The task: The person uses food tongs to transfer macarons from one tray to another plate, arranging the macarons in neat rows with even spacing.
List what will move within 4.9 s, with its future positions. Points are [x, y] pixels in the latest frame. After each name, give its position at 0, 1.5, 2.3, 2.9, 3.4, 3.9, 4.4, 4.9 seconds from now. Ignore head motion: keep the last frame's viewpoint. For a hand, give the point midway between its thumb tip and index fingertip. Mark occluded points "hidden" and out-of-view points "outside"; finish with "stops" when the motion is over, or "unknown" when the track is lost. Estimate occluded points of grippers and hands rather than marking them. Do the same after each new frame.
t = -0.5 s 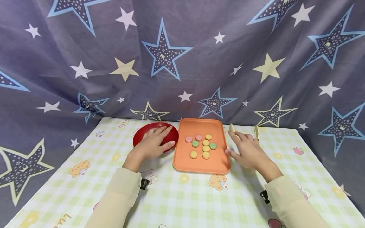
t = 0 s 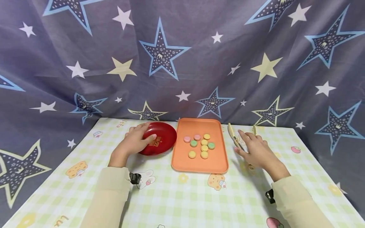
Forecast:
yellow-tipped food tongs: [244, 142] [244, 142] [245, 143] [245, 143] [249, 139] [248, 133] [239, 134] [230, 140]
left hand: [149, 128] [130, 136] stops
right hand: [231, 138] [242, 145] [241, 146] [240, 146] [245, 142] [244, 139] [237, 135] [228, 141]

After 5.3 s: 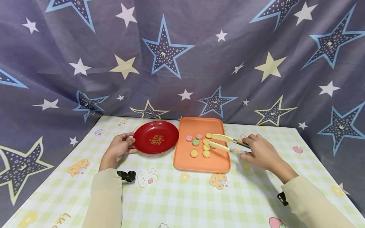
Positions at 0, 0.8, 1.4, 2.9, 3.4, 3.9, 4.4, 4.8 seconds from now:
yellow-tipped food tongs: [237, 146] [238, 150] [239, 149] [204, 133] [186, 132] [176, 133] [172, 133] [172, 133]
green macaron: [213, 145] [213, 145] [213, 144] [179, 127] [162, 129] [154, 130] stops
right hand: [236, 147] [238, 151] [238, 149] [203, 134] [182, 133] [172, 134] [169, 135] [169, 134]

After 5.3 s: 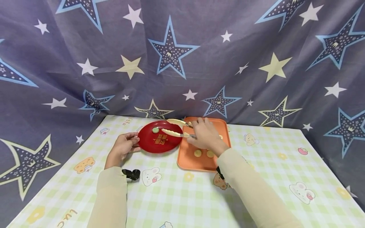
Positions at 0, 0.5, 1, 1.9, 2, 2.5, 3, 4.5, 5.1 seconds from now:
yellow-tipped food tongs: [189, 130] [211, 138] [229, 153] [239, 161] [239, 161] [237, 160] [234, 154] [189, 134] [182, 134]
yellow macaron: [210, 153] [210, 153] [210, 153] [210, 153] [210, 153] [208, 154] [205, 147] [166, 131] [162, 130]
right hand: [185, 131] [210, 140] [226, 152] [239, 160] [238, 161] [235, 159] [233, 153] [185, 135] [179, 136]

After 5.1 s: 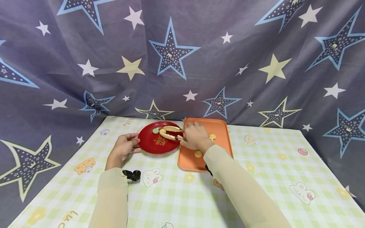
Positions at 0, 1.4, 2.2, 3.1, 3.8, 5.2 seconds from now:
yellow-tipped food tongs: [182, 134] [205, 141] [221, 155] [224, 158] [222, 154] [193, 140]
yellow macaron: [198, 154] [198, 154] [198, 154] [198, 154] [196, 149] [170, 136]
right hand: [179, 136] [204, 143] [220, 156] [223, 159] [221, 154] [193, 141]

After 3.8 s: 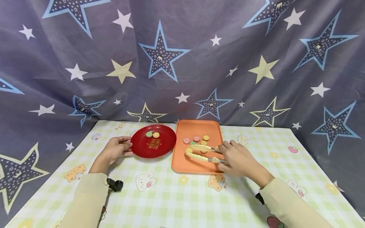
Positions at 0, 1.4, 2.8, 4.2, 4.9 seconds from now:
yellow-tipped food tongs: [216, 155] [186, 142] [180, 137] [189, 138] [215, 149]
yellow macaron: [189, 151] [162, 139] [163, 135] stops
right hand: [214, 155] [186, 144] [176, 140] [189, 141] [215, 150]

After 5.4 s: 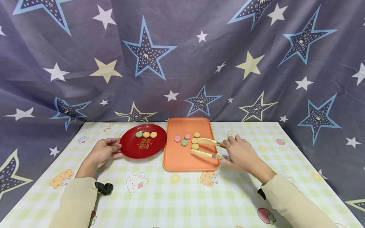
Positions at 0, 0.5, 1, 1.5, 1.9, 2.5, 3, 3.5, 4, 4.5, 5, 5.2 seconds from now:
yellow-tipped food tongs: [219, 150] [220, 152] [219, 151] [217, 150] [209, 147] [183, 145] [168, 143] [159, 142] [156, 141] [157, 141] [161, 138] [166, 137]
yellow macaron: [195, 147] [195, 147] [195, 147] [192, 145] [183, 143] [158, 143] [143, 143] [137, 142] stops
right hand: [218, 151] [220, 153] [218, 152] [217, 151] [208, 148] [183, 146] [168, 145] [157, 145] [155, 144] [155, 144] [160, 140] [165, 139]

